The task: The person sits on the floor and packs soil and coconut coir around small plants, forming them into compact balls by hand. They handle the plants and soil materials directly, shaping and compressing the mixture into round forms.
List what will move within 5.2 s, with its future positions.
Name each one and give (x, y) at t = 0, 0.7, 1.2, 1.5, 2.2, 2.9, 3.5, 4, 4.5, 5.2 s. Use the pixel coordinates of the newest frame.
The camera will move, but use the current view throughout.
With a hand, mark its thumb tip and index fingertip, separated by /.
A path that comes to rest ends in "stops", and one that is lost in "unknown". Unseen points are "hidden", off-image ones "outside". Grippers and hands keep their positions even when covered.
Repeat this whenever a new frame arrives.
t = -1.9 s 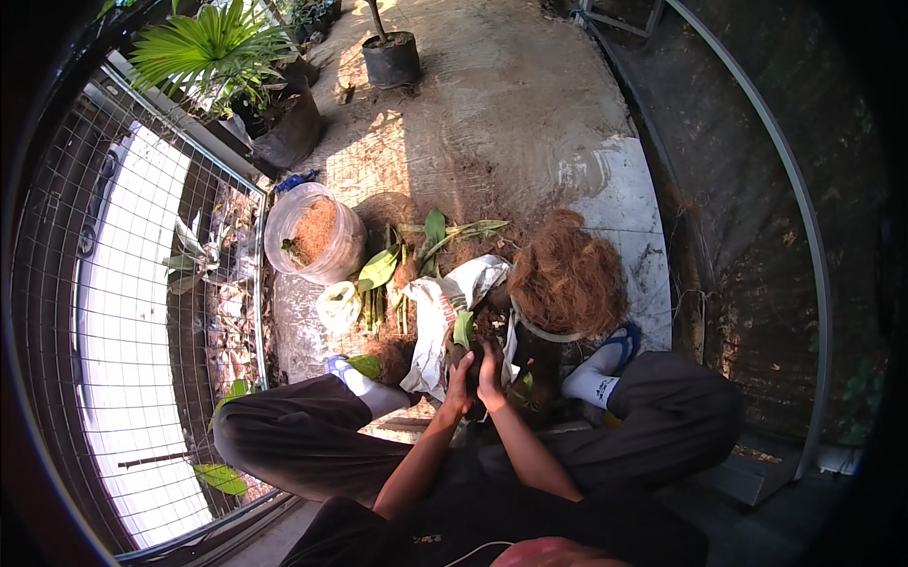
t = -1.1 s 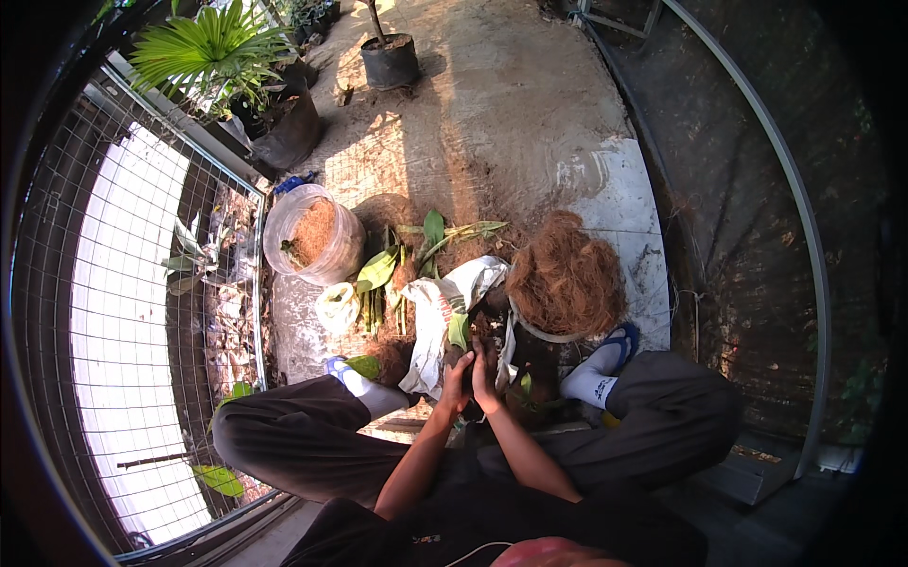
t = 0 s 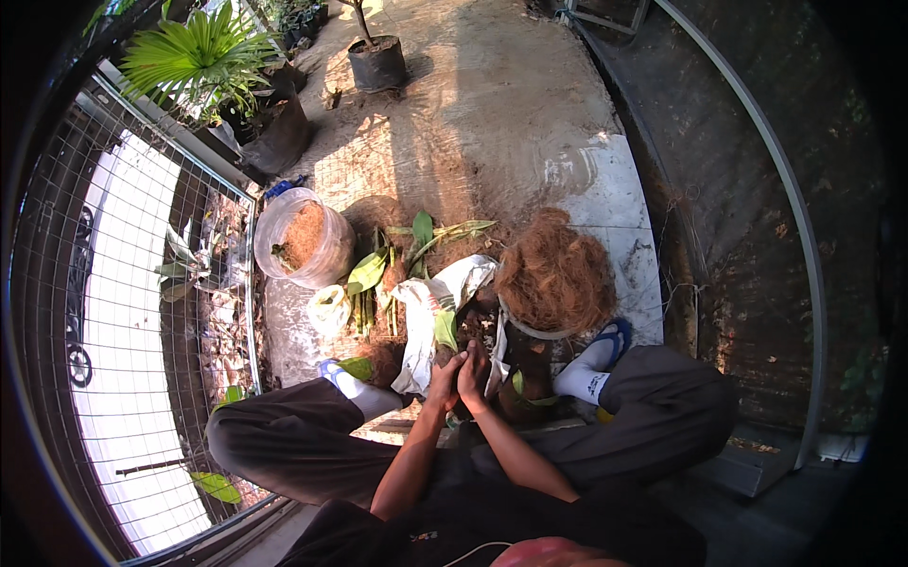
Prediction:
soil ball with green-leafed plant: (454, 363) (462, 349) (467, 354) (460, 368) (454, 361) (454, 359) (465, 354) (425, 354) (400, 365) (420, 357)
left hand: (463, 356)/(462, 345) (444, 350)/(453, 336) (465, 358)/(453, 338) (472, 363)/(464, 351) (457, 351)/(448, 341) (458, 356)/(446, 342) (462, 343)/(456, 336) (409, 335)/(423, 326) (374, 354)/(398, 331) (392, 347)/(416, 323)
right hand: (472, 345)/(466, 348) (488, 335)/(472, 326) (484, 337)/(460, 335) (472, 344)/(457, 351) (470, 334)/(452, 339) (466, 337)/(450, 340) (487, 322)/(480, 346) (475, 332)/(475, 331) (469, 410)/(458, 387) (477, 373)/(477, 368)

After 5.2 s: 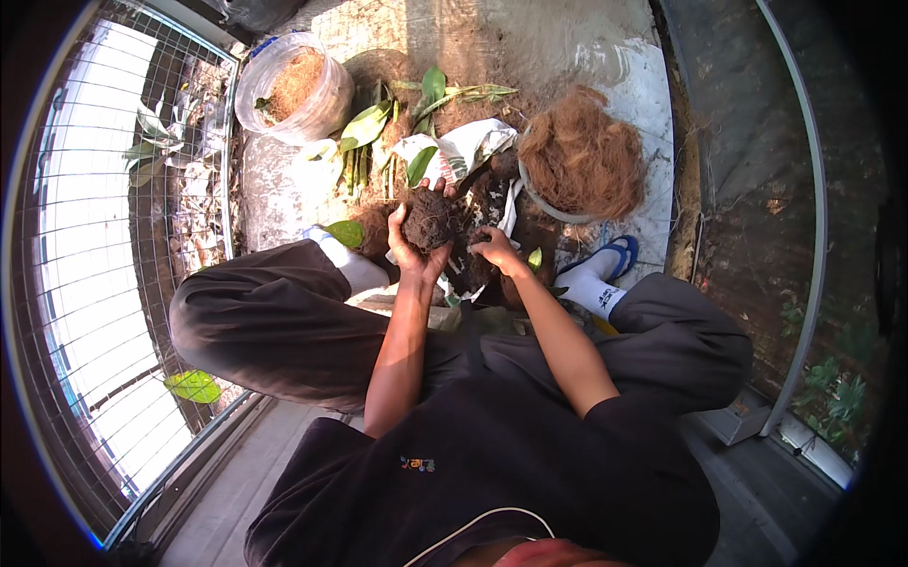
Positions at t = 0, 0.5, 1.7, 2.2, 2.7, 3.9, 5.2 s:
soil ball with green-leafed plant: (427, 221) (439, 221) (472, 233) (459, 231) (460, 234) (457, 231) (454, 242)
handful of dark soil: (478, 244) (504, 233) hidden hidden hidden hidden hidden
left hand: (397, 206)/(425, 181) (410, 202)/(437, 184) (450, 207)/(475, 207) (436, 210)/(461, 200) (447, 219)/(461, 210) (440, 212)/(455, 199) (463, 229)/(451, 227)
right hand: (474, 250)/(476, 244) (500, 206)/(503, 219) (486, 204)/(477, 209) (470, 223)/(463, 201) (460, 233)/(473, 196) (449, 222)/(454, 192) (466, 230)/(453, 231)

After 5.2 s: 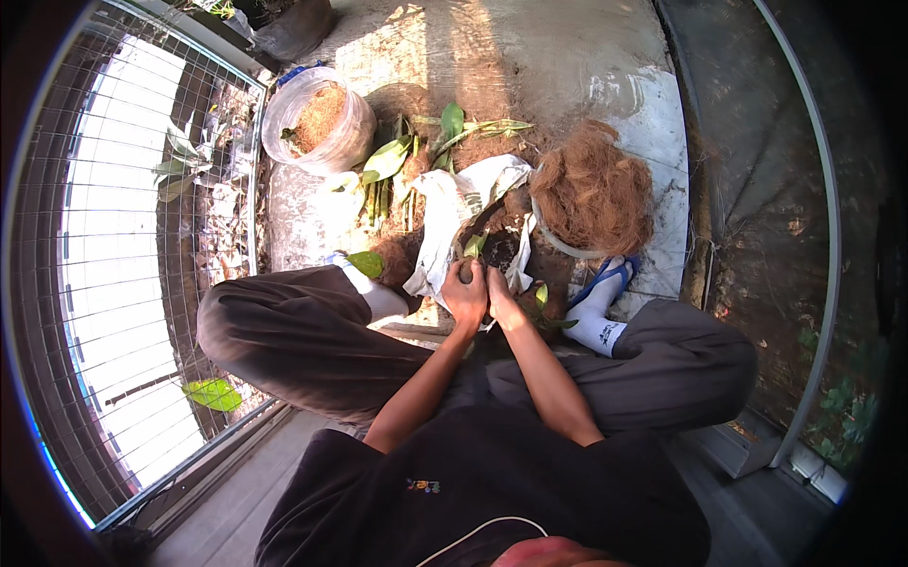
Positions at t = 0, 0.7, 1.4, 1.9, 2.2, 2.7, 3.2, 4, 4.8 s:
soil ball with green-leafed plant: (470, 275) (481, 270) (479, 266) (481, 269) (477, 278) (479, 266) (472, 276) (489, 264) (458, 257)
left hand: (477, 263)/(466, 261) (492, 263)/(487, 253) (486, 264)/(482, 247) (491, 269)/(488, 248) (489, 269)/(487, 262) (494, 262)/(490, 245) (493, 269)/(485, 257) (484, 253)/(474, 235) (441, 235)/(459, 229)
right hand: (483, 263)/(470, 264) (494, 247)/(477, 248) (492, 249)/(476, 246) (487, 251)/(472, 250) (485, 255)/(472, 251) (487, 245)/(475, 247) (474, 257)/(463, 259) (500, 248)/(489, 245) (505, 250)/(492, 254)

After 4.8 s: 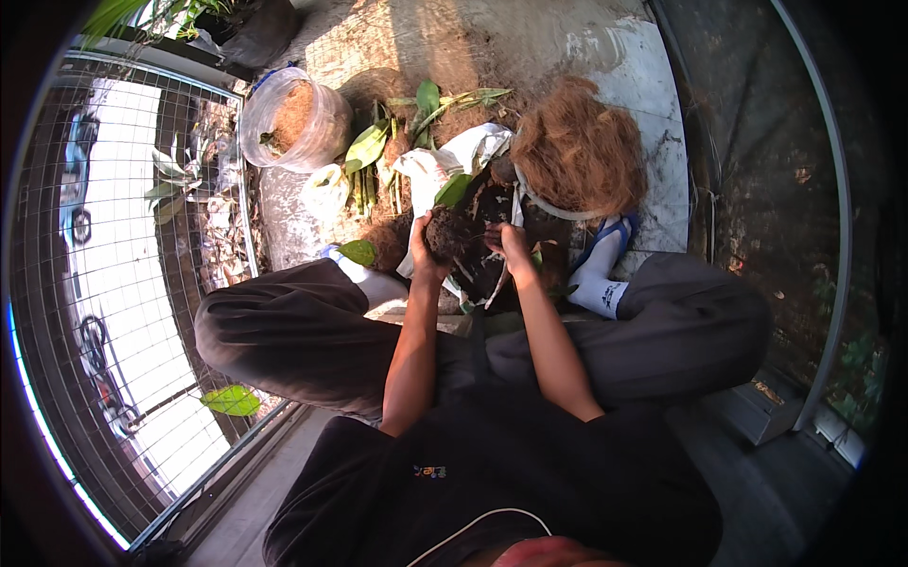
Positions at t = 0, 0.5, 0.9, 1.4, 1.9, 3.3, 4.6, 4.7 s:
soil ball with green-leafed plant: (447, 234) (418, 227) (431, 228) (433, 227) (427, 229) (449, 232) stops
left hand: (425, 213)/(445, 205) (387, 215)/(413, 196) (401, 212)/(429, 195) (403, 212)/(430, 196) (393, 221)/(430, 195) (422, 217)/(444, 209) (411, 221)/(447, 201) (411, 221)/(446, 201)
right hand: (498, 220)/(487, 226) (473, 276)/(484, 238) (468, 283)/(466, 273) (464, 296)/(467, 295) (471, 295)/(469, 292) (490, 200)/(479, 209) (511, 193)/(495, 217) (511, 192)/(495, 218)

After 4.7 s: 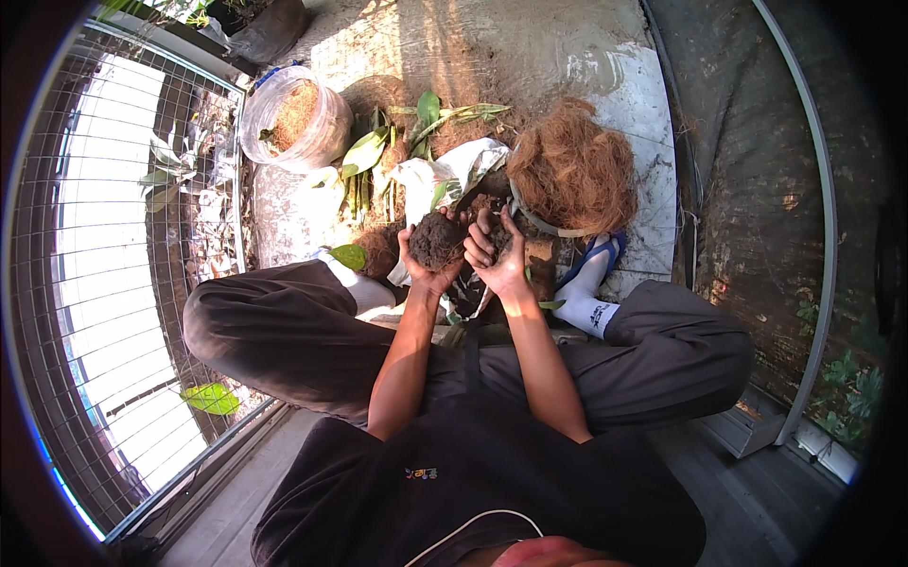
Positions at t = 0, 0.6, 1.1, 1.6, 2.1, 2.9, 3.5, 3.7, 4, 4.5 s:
soil ball with green-leafed plant: (436, 241) (440, 240) (459, 246) (451, 245) (452, 242) (470, 243) (467, 247) (467, 249) (462, 247) (458, 250)
left hand: (406, 229)/(442, 211) (411, 228)/(448, 212) (435, 228)/(463, 214) (428, 234)/(453, 221) (426, 227)/(448, 217) (481, 245)/(462, 226) (481, 247)/(463, 233) (479, 248)/(464, 232) (469, 239)/(457, 231) (462, 239)/(450, 233)
right hand: (507, 207)/(490, 231) (499, 211)/(483, 218) (493, 224)/(475, 208) (453, 233)/(473, 207) (483, 226)/(473, 219) (487, 226)/(467, 225) (488, 230)/(468, 228) (484, 235)/(466, 230) (491, 230)/(465, 225) (481, 236)/(461, 234)

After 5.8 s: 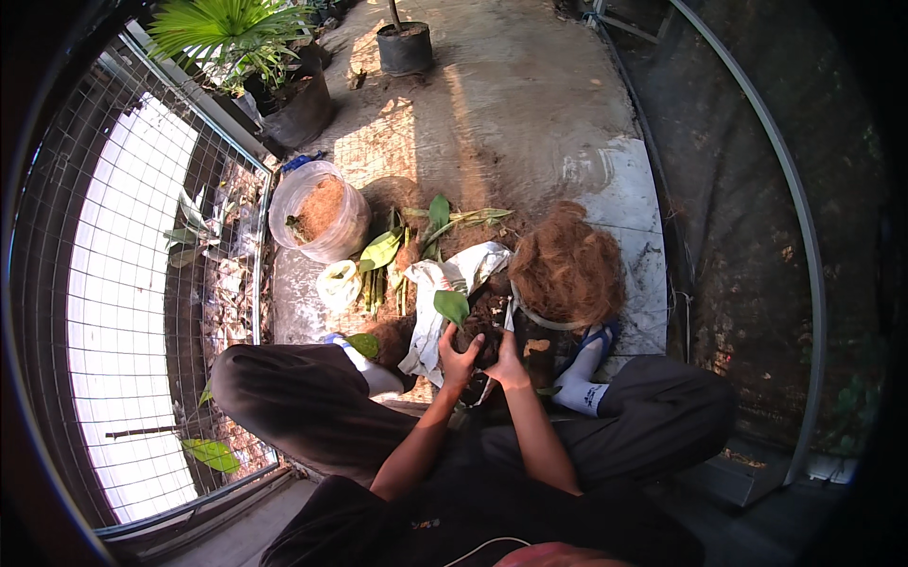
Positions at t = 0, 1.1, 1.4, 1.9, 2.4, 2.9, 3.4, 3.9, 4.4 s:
soil ball with green-leafed plant: (475, 340) (480, 331) (471, 339) (481, 344) (478, 343) (477, 341) (478, 340) (464, 333) (451, 333)
left hand: (484, 336)/(474, 323) (488, 330)/(476, 317) (480, 332)/(473, 321) (488, 336)/(487, 323) (479, 330)/(478, 322) (476, 330)/(472, 323) (478, 330)/(475, 323) (456, 321)/(454, 314) (411, 321)/(441, 307)
right hand: (499, 323)/(475, 321) (504, 326)/(488, 318) (493, 337)/(481, 333) (506, 339)/(493, 333) (498, 335)/(487, 328) (499, 334)/(487, 328) (494, 334)/(485, 326) (494, 309)/(473, 306) (485, 342)/(489, 328)

